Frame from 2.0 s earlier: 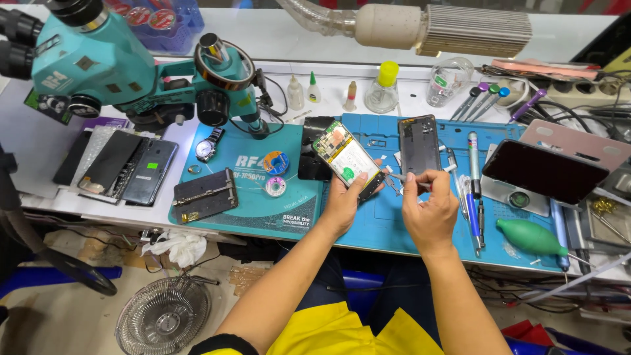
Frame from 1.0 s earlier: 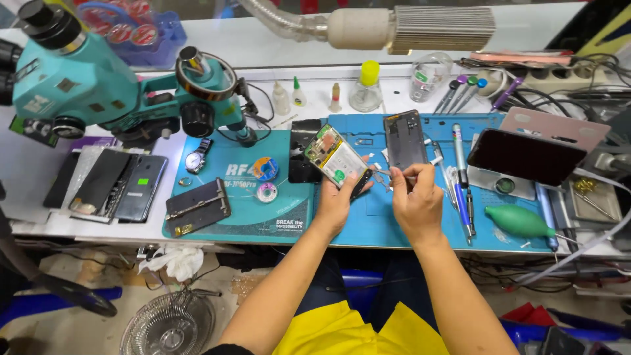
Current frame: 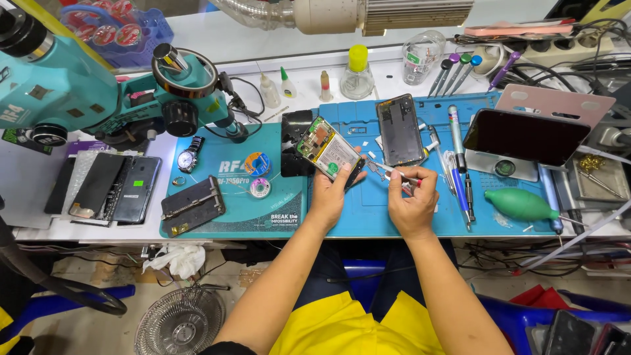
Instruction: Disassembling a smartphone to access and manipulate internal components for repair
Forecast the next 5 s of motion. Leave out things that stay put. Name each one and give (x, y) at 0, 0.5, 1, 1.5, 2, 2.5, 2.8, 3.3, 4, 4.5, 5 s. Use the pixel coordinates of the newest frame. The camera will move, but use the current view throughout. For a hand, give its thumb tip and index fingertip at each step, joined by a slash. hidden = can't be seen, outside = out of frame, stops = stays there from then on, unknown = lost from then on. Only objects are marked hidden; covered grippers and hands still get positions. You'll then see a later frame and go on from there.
opened smartphone with exposed battery: (330, 153) (321, 153) (320, 153) (324, 153) (318, 151) (318, 152) (311, 155) (312, 154) (314, 156) stops
silver precision screwdriver with red cap: (399, 175) (391, 179) (393, 180) (382, 185) (372, 180) (373, 174) (374, 171) (382, 170) (391, 166) (399, 167) (392, 166)
left hand: (349, 165)/(343, 146) (349, 172)/(331, 144) (350, 179)/(327, 143) (351, 171)/(330, 143) (327, 155)/(325, 139) (324, 153)/(336, 142) (321, 154)/(336, 143) (327, 154)/(337, 143) (336, 156)/(335, 143) (359, 169)/(349, 152) (363, 170)/(352, 153)
right hand: (396, 171)/(406, 176) (389, 177)/(400, 177) (391, 177)/(403, 178) (380, 179)/(390, 187) (361, 177)/(372, 187) (371, 172)/(380, 174) (373, 171)/(382, 173) (381, 164)/(390, 169) (393, 159)/(402, 163) (402, 160)/(411, 165) (398, 160)/(407, 166)

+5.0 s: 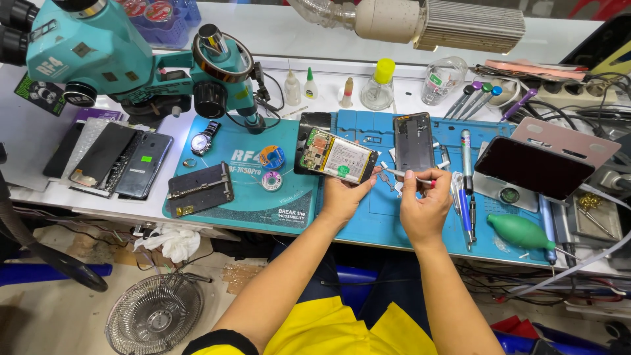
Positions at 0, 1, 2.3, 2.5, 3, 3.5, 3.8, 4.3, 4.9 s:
left hand: (381, 176)/(372, 159) (372, 165)/(369, 159) (363, 160)/(361, 153) (369, 163)/(366, 154) (372, 164)/(369, 156) stops
right hand: (414, 171)/(422, 178) (402, 177)/(414, 181) (415, 172)/(426, 178) (416, 169)/(426, 177) (409, 168)/(419, 177) (405, 167)/(418, 179) (399, 172)/(408, 180) (406, 171)/(417, 177) (409, 170)/(416, 178)

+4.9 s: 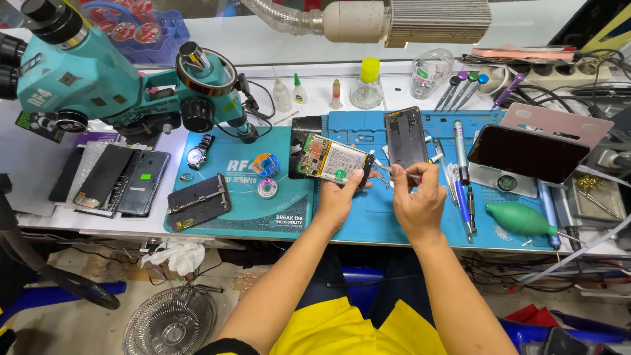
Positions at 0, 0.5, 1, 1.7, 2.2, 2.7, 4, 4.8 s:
opened smartphone with exposed battery: (335, 161) (335, 160) (326, 158) (323, 158) (316, 159) (314, 158) (315, 158) (324, 160)
silver precision screwdriver with red cap: (401, 173) (402, 170) (407, 173) (399, 178) (406, 186) (381, 210) (390, 186) (377, 181)
left hand: (364, 163)/(364, 157) (364, 165)/(362, 158) (354, 161)/(353, 154) (354, 165)/(347, 150) (346, 162)/(339, 148) stops
right hand: (399, 165)/(407, 173) (399, 168)/(411, 170) (408, 167)/(419, 166) (401, 173)/(413, 171) (420, 186)/(421, 176) (382, 216)/(371, 216) (392, 192)/(373, 187) (382, 182)/(381, 175)

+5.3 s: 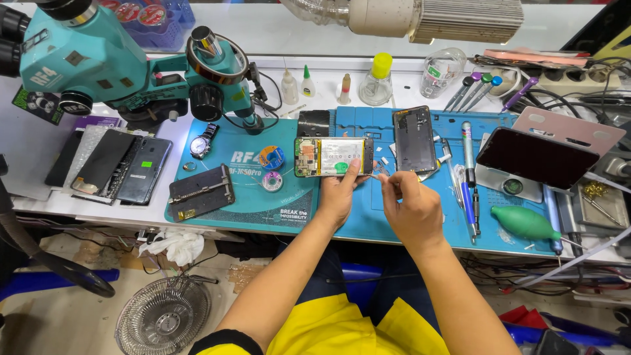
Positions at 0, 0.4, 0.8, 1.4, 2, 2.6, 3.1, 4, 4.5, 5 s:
opened smartphone with exposed battery: (334, 157) (335, 158) (333, 159) (335, 159) (339, 162) (319, 166) (330, 221) (375, 213) (378, 216) (379, 210)
silver precision screwdriver with red cap: (385, 179) (379, 177) (383, 177) (391, 177) (398, 190) (393, 181) (389, 174) (435, 194) (416, 207) (444, 190)
left hand: (361, 158)/(352, 145) (357, 161)/(346, 147) (355, 161)/(347, 148) (363, 158)/(357, 148) (364, 162)/(355, 152) (340, 163)/(334, 152) (349, 224)/(352, 218) (374, 230)/(379, 213) (364, 175)/(363, 173) (380, 230)/(388, 188)
right hand: (382, 180)/(391, 185) (376, 178)/(384, 182) (379, 174)/(386, 177) (390, 176)/(401, 178) (392, 183)/(402, 186) (410, 183)/(399, 176) (393, 185)/(372, 171) (416, 203)/(417, 198) (391, 226)/(398, 209) (444, 191)/(465, 157)

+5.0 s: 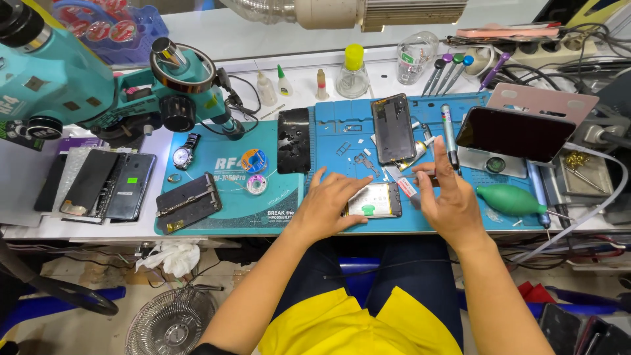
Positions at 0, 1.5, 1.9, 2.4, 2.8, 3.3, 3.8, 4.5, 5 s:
silver precision screwdriver with red cap: (424, 175) (400, 175) (401, 170) (409, 167) (415, 169) (424, 177) (417, 173) (415, 169) (441, 181)
left hand: (365, 221)/(370, 178) (386, 217)/(387, 182) (390, 208)/(391, 177) (388, 182)/(388, 179) (389, 181)/(387, 179) (386, 181)/(385, 183) (386, 180)/(386, 178) (384, 177)/(385, 172) (379, 173)/(383, 177)
right hand: (425, 175)/(440, 139) (403, 170)/(407, 166) (403, 167)/(410, 162) (407, 170)/(418, 162) (411, 167)/(422, 161) (420, 178)/(431, 173) (417, 171)/(427, 169) (417, 166)/(428, 165) (441, 179)/(454, 177)

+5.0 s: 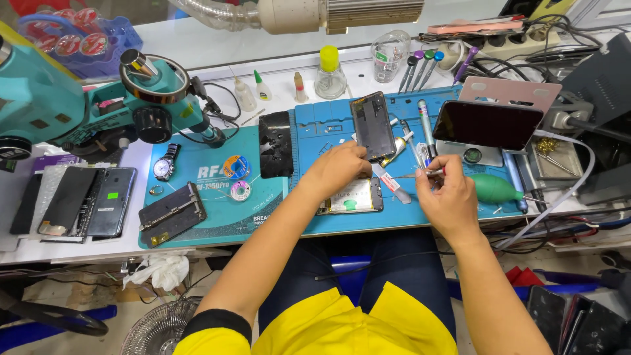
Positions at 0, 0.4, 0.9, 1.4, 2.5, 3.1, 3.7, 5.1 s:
silver precision screwdriver with red cap: (421, 175) (410, 181) (407, 180) (402, 179) (400, 176) (426, 181) (401, 193) (387, 200)
left hand: (361, 171)/(366, 174) (360, 162)/(362, 162) (357, 170)/(357, 173) (368, 192)/(370, 191) (373, 189)/(374, 185) (376, 185)/(378, 185) (334, 167)/(334, 162) (376, 208)/(372, 208)
right hand: (421, 172)/(434, 170) (405, 178)/(415, 175) (402, 178)/(412, 174) (399, 177)/(408, 173) (399, 172)/(406, 168) (426, 176)/(437, 173) (396, 191)/(404, 188) (389, 199)/(396, 202)

